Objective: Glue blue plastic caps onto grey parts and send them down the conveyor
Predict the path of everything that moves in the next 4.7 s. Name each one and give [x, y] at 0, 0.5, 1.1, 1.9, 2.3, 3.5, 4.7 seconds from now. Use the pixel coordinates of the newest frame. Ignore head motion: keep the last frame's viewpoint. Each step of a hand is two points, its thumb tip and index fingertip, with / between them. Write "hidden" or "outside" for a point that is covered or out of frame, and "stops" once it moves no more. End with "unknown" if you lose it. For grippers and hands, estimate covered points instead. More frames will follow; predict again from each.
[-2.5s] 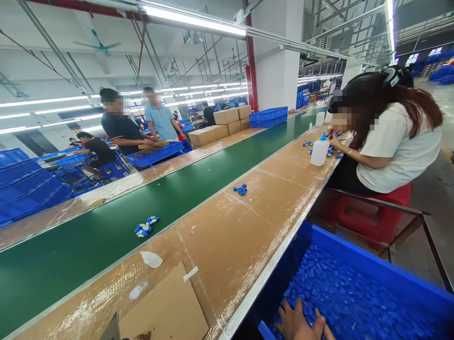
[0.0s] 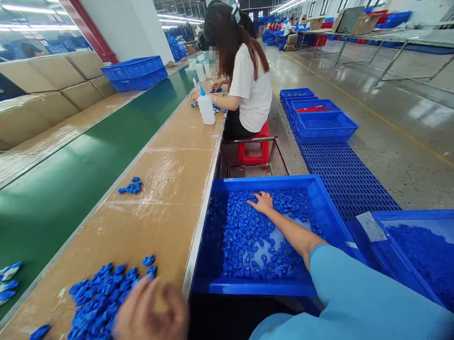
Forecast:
handful of blue plastic caps: [250, 236] [245, 256] [259, 251] [242, 248] [252, 230] [84, 293] [106, 299]
left hand: [188, 272]/[176, 270] [233, 251]/[221, 240] [250, 256]/[232, 243] [239, 239]/[234, 239] [251, 230]/[244, 223] [80, 287]/[72, 280] outside
right hand: [247, 202]/[251, 197] [250, 265]/[243, 250] [286, 270]/[267, 235] [242, 234]/[236, 243] [252, 224]/[249, 224] [85, 269]/[86, 267] [116, 258]/[115, 250]

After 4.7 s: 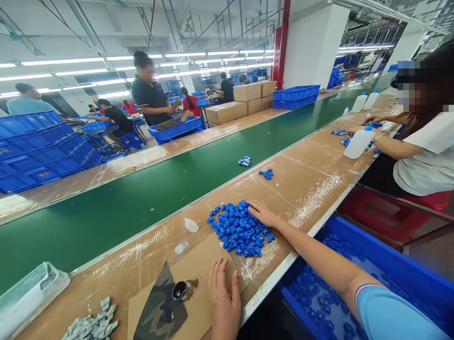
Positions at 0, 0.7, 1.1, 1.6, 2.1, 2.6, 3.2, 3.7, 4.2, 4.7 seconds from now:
blue plastic cap: hidden [251, 253] [249, 277] [216, 290] [189, 283] [186, 283] [188, 281] [174, 326] outside [179, 338]
left hand: [232, 274]/[227, 260] [235, 275]/[229, 262] [194, 334]/[197, 317] outside outside outside outside/[172, 339] outside/[173, 328] outside/[177, 330] outside/[179, 334]
right hand: [246, 206]/[243, 202] [251, 252]/[248, 251] [250, 282]/[247, 274] [215, 296]/[213, 287] [193, 282]/[186, 281] [189, 281]/[184, 281] [191, 282]/[190, 278] [180, 323]/[177, 316] outside/[178, 339] outside/[180, 339]

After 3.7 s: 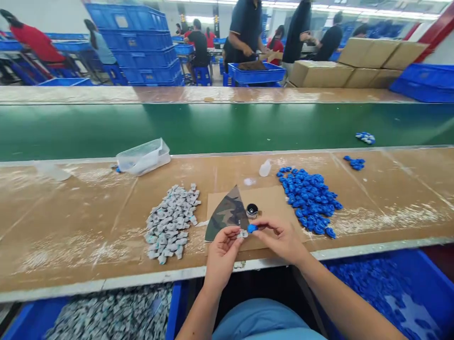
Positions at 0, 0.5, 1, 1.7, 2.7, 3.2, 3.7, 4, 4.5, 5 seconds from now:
blue plastic cap: [252, 229] [248, 239] [247, 239] [233, 206] [230, 181] stops
small grey part: [243, 233] [244, 242] [243, 243] [229, 207] [226, 180] stops
blue plastic cap: hidden hidden hidden hidden [300, 220] [262, 207] [260, 206] [260, 205] [251, 228] [253, 235]
small grey part: hidden hidden hidden hidden [192, 220] [195, 223] [205, 222] [221, 225] [244, 232] [246, 239]
left hand: [244, 237]/[240, 230] [246, 243]/[241, 233] [246, 243]/[241, 236] [234, 210]/[225, 204] [193, 222]/[197, 217] [195, 221]/[197, 219] [203, 220]/[203, 217] [227, 229]/[222, 219] [246, 237]/[242, 227] [247, 241]/[243, 229]
right hand: [254, 230]/[250, 225] [249, 241]/[245, 238] [247, 242]/[244, 240] [305, 227]/[299, 225] [295, 223]/[292, 215] [263, 210]/[256, 206] [261, 209]/[254, 204] [261, 208]/[256, 204] [251, 232]/[246, 227] [252, 238]/[246, 233]

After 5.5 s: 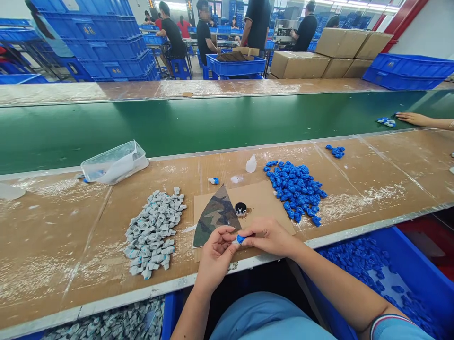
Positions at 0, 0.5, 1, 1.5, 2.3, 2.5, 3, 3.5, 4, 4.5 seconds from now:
blue plastic cap: [240, 239] [240, 239] [241, 234] [241, 235] [196, 186] stops
small grey part: [236, 243] [236, 243] [236, 239] [236, 238] [198, 190] stops
blue plastic cap: hidden hidden hidden hidden [298, 218] [298, 216] [254, 209] [246, 207] [246, 207] [250, 207]
small grey part: hidden hidden hidden hidden hidden [181, 206] [206, 223] [221, 229] [222, 231] [229, 230]
left hand: [240, 244]/[233, 231] [238, 242]/[233, 232] [239, 238]/[232, 229] [242, 242]/[231, 231] [185, 207]/[188, 201] [181, 210]/[186, 208] [208, 222]/[207, 217] [227, 230]/[224, 225] [229, 232]/[226, 228] [233, 233]/[229, 226]
right hand: [240, 242]/[236, 239] [240, 243]/[236, 239] [242, 243]/[235, 227] [239, 244]/[234, 229] [298, 220]/[295, 214] [295, 218]/[294, 215] [256, 210]/[247, 205] [250, 208]/[244, 206] [250, 208]/[243, 206] [251, 211]/[247, 206]

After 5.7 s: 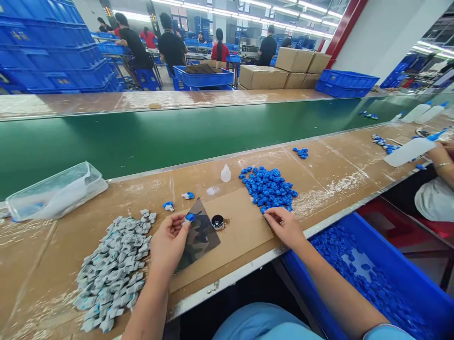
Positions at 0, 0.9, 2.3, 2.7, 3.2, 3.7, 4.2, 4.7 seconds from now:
blue plastic cap: [190, 217] [180, 201] stops
small grey part: [186, 221] [176, 199] stops
blue plastic cap: [265, 211] [251, 219] [216, 244] [216, 246] [188, 214] [185, 205] stops
small grey part: hidden [152, 218] [209, 250] [211, 251] [183, 218] [180, 209] stops
blue plastic cap: hidden hidden hidden hidden [261, 208] [264, 213] [250, 214] [222, 218]
small grey part: hidden hidden hidden hidden hidden hidden [156, 235] [205, 241]
left hand: [193, 221]/[187, 218] [156, 220]/[162, 218] [216, 250]/[213, 240] [217, 250]/[212, 242] [190, 215]/[186, 214] [151, 240]/[160, 234] [159, 236]/[165, 229] [207, 246]/[209, 238]
right hand: [264, 216]/[262, 218] [254, 220]/[249, 216] [218, 246]/[212, 244] [218, 249]/[214, 247] [263, 210]/[257, 209] [266, 214]/[259, 214] [246, 216]/[243, 211] [227, 218]/[218, 216]

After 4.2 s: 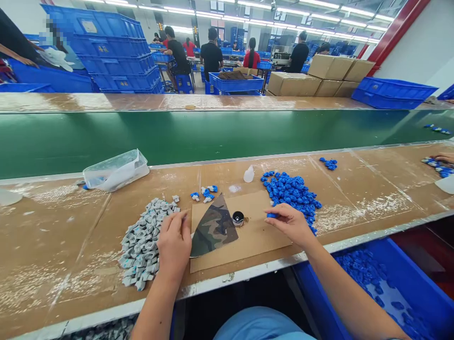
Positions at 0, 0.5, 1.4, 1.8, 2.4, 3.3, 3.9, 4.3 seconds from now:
blue plastic cap: [271, 215] [244, 215] [238, 233] [238, 240] [236, 241] [211, 200] stops
small grey part: [184, 218] [225, 232] [232, 238] [233, 244] [231, 244] [207, 203] stops
blue plastic cap: hidden hidden hidden hidden hidden [276, 207] [254, 214] [245, 214]
small grey part: hidden hidden hidden hidden hidden hidden [175, 227] [212, 239]
left hand: [187, 219]/[192, 215] [227, 237]/[229, 231] [233, 242]/[230, 234] [235, 246]/[232, 235] [234, 245]/[230, 240] [195, 214]/[196, 207] [176, 227]/[180, 225] [213, 239]/[213, 235]
right hand: [266, 218]/[263, 212] [247, 216]/[239, 212] [241, 234]/[235, 229] [238, 243]/[235, 242] [236, 246]/[233, 242] [271, 205]/[269, 205] [256, 215]/[250, 211] [247, 216]/[240, 211]

